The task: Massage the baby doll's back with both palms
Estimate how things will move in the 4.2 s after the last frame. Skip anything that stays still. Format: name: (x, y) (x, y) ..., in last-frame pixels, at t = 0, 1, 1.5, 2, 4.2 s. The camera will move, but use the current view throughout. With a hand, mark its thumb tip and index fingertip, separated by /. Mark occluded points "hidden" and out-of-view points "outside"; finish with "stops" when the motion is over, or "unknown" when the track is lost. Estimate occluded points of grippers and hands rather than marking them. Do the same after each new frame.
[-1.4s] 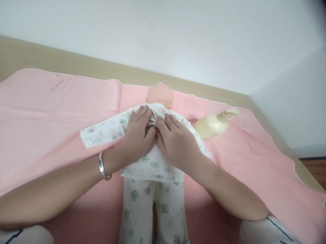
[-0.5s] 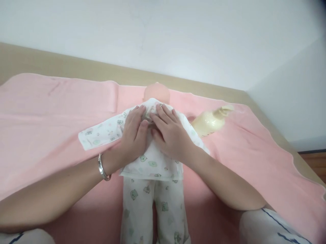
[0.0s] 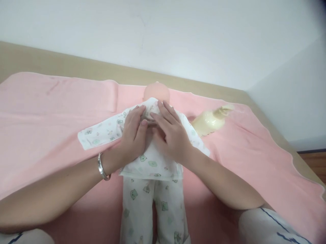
left hand: (144, 121)/(146, 108) (146, 121)/(148, 108) (146, 120)/(149, 107) (195, 110)/(194, 105) (112, 52)/(172, 46)
right hand: (158, 129)/(147, 116) (178, 165)/(151, 150) unknown

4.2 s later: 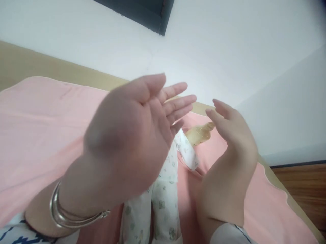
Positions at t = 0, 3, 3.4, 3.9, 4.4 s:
baby doll in white printed pajamas: (160, 175) (160, 175) (156, 152) stops

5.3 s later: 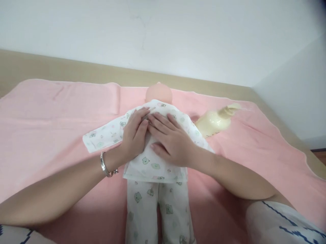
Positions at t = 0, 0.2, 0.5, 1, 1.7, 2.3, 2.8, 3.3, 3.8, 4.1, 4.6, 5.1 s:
left hand: (145, 120)/(150, 111) (145, 121)/(151, 112) (145, 121)/(152, 114) (145, 122)/(152, 114) (146, 123)/(151, 115) (147, 125)/(147, 107) (151, 120)/(153, 110) (155, 128)/(152, 113) (152, 119)/(151, 109) (153, 119)/(151, 109) (158, 130)/(155, 116) (155, 120)/(151, 109)
right hand: (151, 143)/(145, 124) (156, 131)/(153, 114) (150, 149)/(148, 127) (153, 140)/(152, 122) (156, 136)/(153, 120) (164, 125)/(163, 112) (163, 134)/(164, 116) (166, 119)/(168, 107) (163, 133)/(163, 117) (163, 123)/(166, 108) (162, 126)/(164, 110) (160, 139)/(162, 118)

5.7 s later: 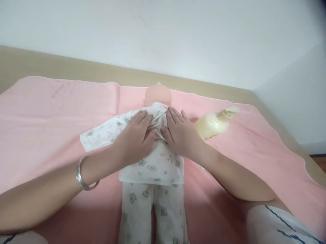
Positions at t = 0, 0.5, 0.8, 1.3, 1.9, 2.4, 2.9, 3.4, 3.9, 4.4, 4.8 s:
left hand: (154, 129)/(150, 116) (150, 121)/(148, 110) (151, 121)/(149, 110) (154, 132)/(153, 116) (147, 116)/(148, 108) (156, 134)/(157, 117) (147, 121)/(151, 109) (146, 121)/(151, 110) (145, 123)/(151, 112) stops
right hand: (162, 127)/(165, 111) (158, 131)/(161, 112) (161, 123)/(164, 108) (162, 125)/(164, 109) (160, 138)/(156, 117) (163, 123)/(163, 108) (152, 141)/(150, 120) (156, 138)/(153, 114) (155, 139)/(153, 115) (154, 139)/(151, 118) (154, 140)/(147, 121)

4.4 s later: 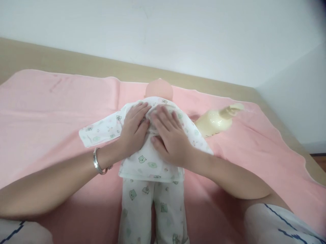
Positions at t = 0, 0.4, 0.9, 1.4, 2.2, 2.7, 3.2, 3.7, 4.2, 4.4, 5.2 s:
right hand: (155, 136)/(151, 114) (154, 136)/(148, 118) stops

